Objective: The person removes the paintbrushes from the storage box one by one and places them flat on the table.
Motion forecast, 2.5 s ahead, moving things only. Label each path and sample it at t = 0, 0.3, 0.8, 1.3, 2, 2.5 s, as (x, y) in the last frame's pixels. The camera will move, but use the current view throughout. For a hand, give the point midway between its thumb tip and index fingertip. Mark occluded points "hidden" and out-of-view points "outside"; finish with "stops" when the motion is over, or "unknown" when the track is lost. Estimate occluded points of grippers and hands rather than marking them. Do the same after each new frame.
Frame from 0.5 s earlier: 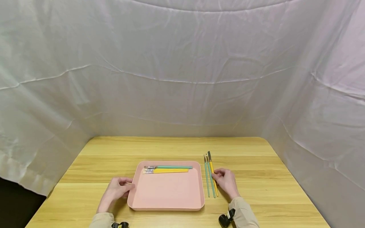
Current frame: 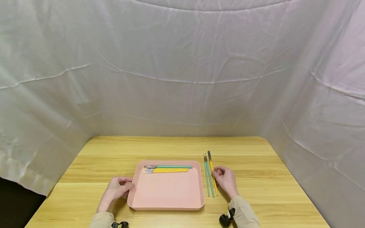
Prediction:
right hand: (214, 171) (210, 166) (200, 162) (185, 162) (169, 170) (169, 172)

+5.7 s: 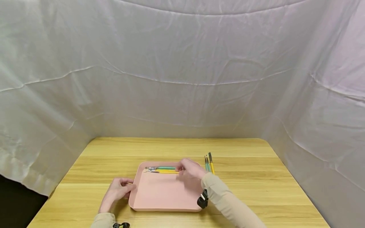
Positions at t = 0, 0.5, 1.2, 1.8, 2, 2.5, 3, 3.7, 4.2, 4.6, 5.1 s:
yellow paintbrush: (169, 172) (174, 170) (183, 166) (191, 161) (196, 161) (205, 161) (213, 164) (219, 171) (219, 173) (219, 173) (217, 169)
right hand: (180, 171) (182, 172) (186, 169) (194, 167) (197, 165) (205, 165) (213, 168) (220, 173) stops

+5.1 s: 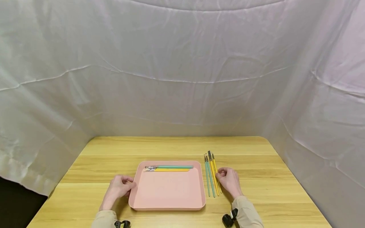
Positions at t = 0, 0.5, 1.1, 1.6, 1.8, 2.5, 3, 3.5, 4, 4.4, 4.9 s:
right hand: (218, 173) (208, 165) (191, 162) (177, 163) (175, 164) (175, 169) (174, 169) (175, 168) (176, 172) stops

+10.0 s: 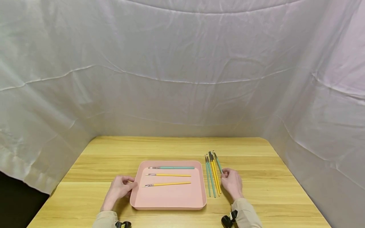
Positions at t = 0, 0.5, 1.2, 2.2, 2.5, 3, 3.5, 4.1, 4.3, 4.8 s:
right hand: (224, 173) (223, 174) (221, 174) (211, 169) (207, 169) (193, 170) (180, 177) (177, 181) stops

